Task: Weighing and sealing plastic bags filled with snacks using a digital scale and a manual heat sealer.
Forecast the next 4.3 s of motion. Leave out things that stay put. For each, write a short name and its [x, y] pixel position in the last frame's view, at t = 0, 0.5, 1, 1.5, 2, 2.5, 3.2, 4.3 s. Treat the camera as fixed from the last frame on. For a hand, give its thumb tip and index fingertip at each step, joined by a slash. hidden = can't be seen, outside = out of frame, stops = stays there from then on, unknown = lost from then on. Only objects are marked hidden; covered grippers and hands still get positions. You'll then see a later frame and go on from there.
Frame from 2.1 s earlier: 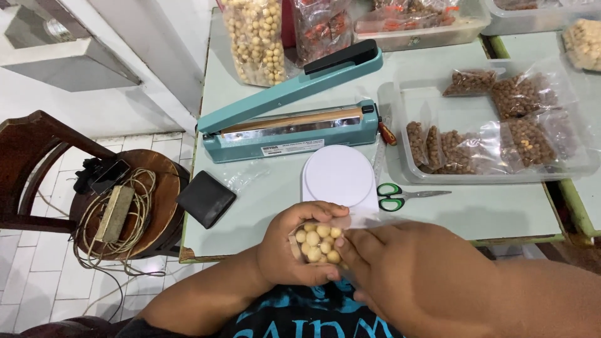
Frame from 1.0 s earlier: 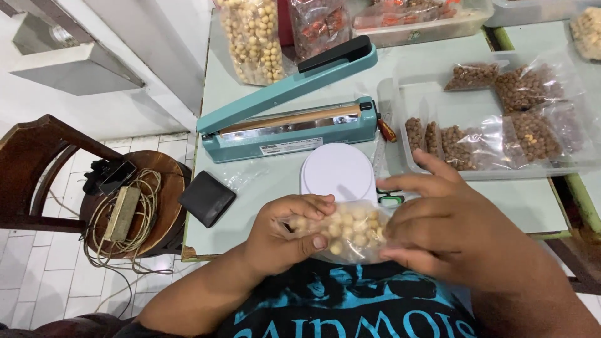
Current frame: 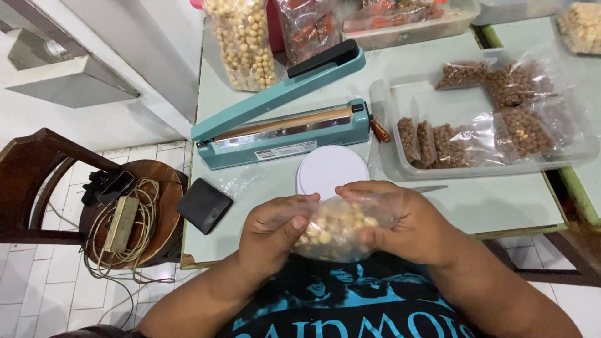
clear bag of round yellow snacks: [333, 228] [333, 234] [329, 237] [360, 247] [362, 241] [347, 226] [337, 244] [313, 195]
left hand: [304, 221]/[310, 213] [295, 222]/[306, 212] [293, 230]/[258, 159] [357, 278]/[329, 232] [355, 241]/[327, 247] [315, 214]/[318, 213] [326, 232]/[312, 236] [280, 128]/[276, 130]
right hand: [360, 237]/[343, 196] [388, 216]/[356, 203] [380, 214]/[352, 207] [393, 231]/[362, 224] [377, 249]/[379, 247] [380, 209]/[377, 204] [366, 233]/[368, 241] [314, 130]/[318, 129]

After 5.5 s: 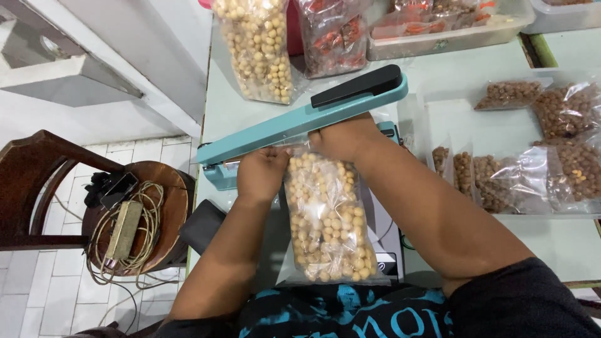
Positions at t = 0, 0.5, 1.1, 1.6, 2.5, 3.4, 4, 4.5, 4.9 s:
clear bag of round yellow snacks: [328, 212] [332, 213] [338, 210] stops
left hand: [286, 151]/[284, 155] [285, 152]/[285, 158] [284, 171]/[284, 151] [303, 173]/[309, 140] [321, 180]/[315, 141] [297, 185]/[330, 164] [215, 109]/[218, 117] [296, 121]/[299, 130] [287, 145]/[306, 138]
right hand: [308, 131]/[323, 134] [308, 136]/[322, 139] [309, 133]/[320, 130] [306, 134]/[319, 130] [326, 152]/[320, 137] [325, 152]/[319, 135] [325, 152]/[319, 136] [339, 149]/[327, 141] [335, 145]/[327, 139]

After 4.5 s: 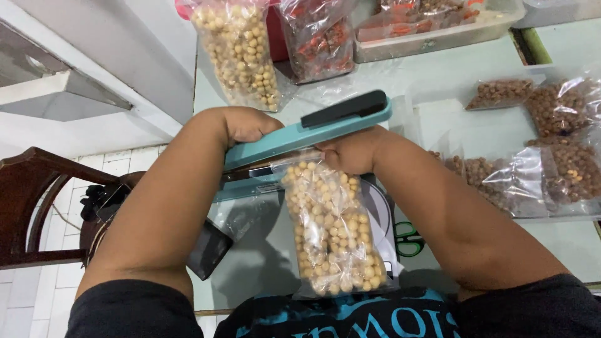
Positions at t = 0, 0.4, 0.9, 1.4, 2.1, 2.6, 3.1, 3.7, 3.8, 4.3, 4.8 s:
teal heat sealer with black handle: [293, 150] [293, 150] [293, 150] [295, 154] [293, 159] [291, 163] [288, 165] [287, 167] stops
left hand: [281, 132]/[286, 139] [276, 155]/[295, 147] [278, 156]/[296, 151] [280, 154]/[298, 152] [286, 148]/[298, 149] [332, 152]/[312, 142] [338, 149]/[316, 146] [342, 155]/[317, 150] [342, 154]/[316, 150] [346, 158]/[323, 150] [343, 152]/[322, 150]
right hand: [329, 157]/[318, 147] [324, 153]/[318, 146] [358, 125]/[342, 113] [347, 114]/[354, 116] [351, 119]/[366, 134] [357, 119]/[352, 125] [351, 117]/[354, 126] [321, 121]/[343, 135] [318, 128]/[344, 130] [324, 136]/[345, 135] [322, 126]/[351, 136]

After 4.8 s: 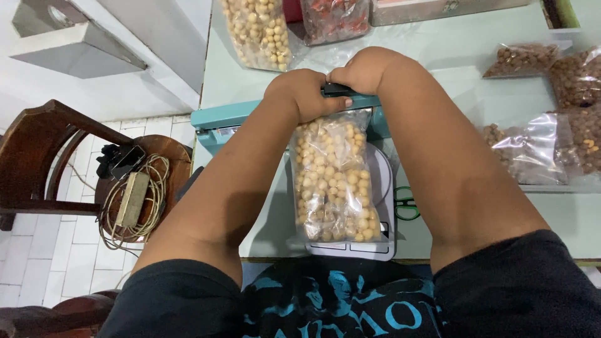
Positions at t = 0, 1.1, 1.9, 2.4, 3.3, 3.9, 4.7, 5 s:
left hand: [348, 102]/[327, 103] [345, 102]/[333, 98] [347, 103]/[329, 99] [350, 103]/[324, 104] [346, 76]/[329, 95] [347, 81]/[327, 94] [341, 108]/[322, 100] [342, 109]/[321, 102]
right hand: [328, 77]/[358, 91] [323, 64]/[354, 89] [324, 71]/[349, 82] [322, 73]/[347, 89] [350, 36]/[345, 77] [351, 55]/[360, 75] [344, 65]/[360, 83] [345, 63]/[362, 85]

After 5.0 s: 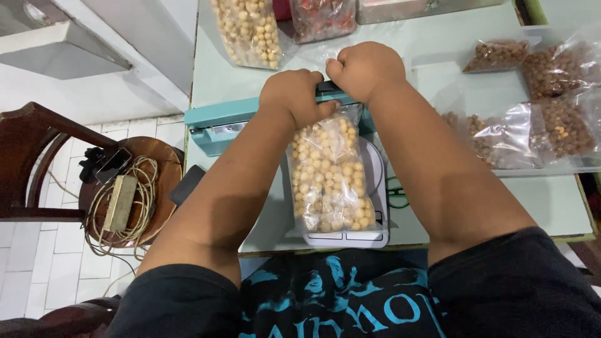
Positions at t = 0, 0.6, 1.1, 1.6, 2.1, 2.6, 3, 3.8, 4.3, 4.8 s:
teal heat sealer with black handle: [283, 115] [284, 116] [281, 117] [284, 114] [282, 118] [277, 118] [279, 118] [285, 102] stops
left hand: [334, 105]/[313, 99] [332, 105]/[314, 101] [328, 105]/[303, 102] [287, 113]/[271, 100] [264, 233]/[257, 202] [224, 215]/[200, 190] [222, 214]/[205, 196] stops
right hand: [336, 61]/[353, 82] [337, 61]/[350, 81] [336, 63]/[351, 82] [332, 63]/[343, 74] [334, 59]/[347, 70] [335, 56]/[347, 72] [336, 54]/[348, 71] outside [332, 89]/[346, 91] [337, 98]/[354, 99]

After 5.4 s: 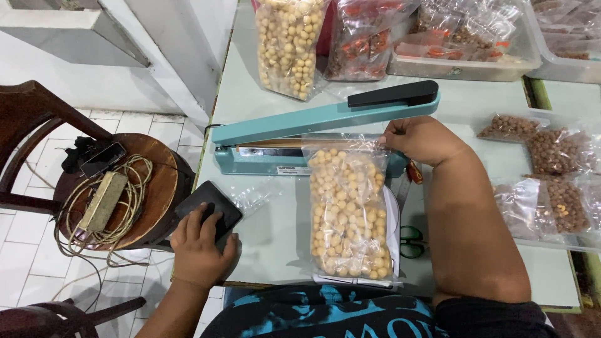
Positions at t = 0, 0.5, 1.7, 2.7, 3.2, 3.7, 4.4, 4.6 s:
clear bag of round yellow snacks: [349, 208] [345, 211] [329, 254] [318, 247] [320, 250] [318, 260] [322, 269] [322, 274]
left hand: [232, 235]/[219, 215] [230, 233]/[218, 215] [316, 252]/[300, 205] [309, 244]/[287, 203] [280, 216]/[281, 201] [288, 219]/[288, 217] [291, 234]/[287, 238] [286, 241]/[284, 244]
right hand: [378, 137]/[391, 150] [382, 137]/[386, 144] [408, 243]/[395, 237] [414, 220]/[396, 211] [396, 224]/[397, 217] [390, 220]/[389, 217] [380, 241]/[375, 238] [389, 257]/[379, 255]

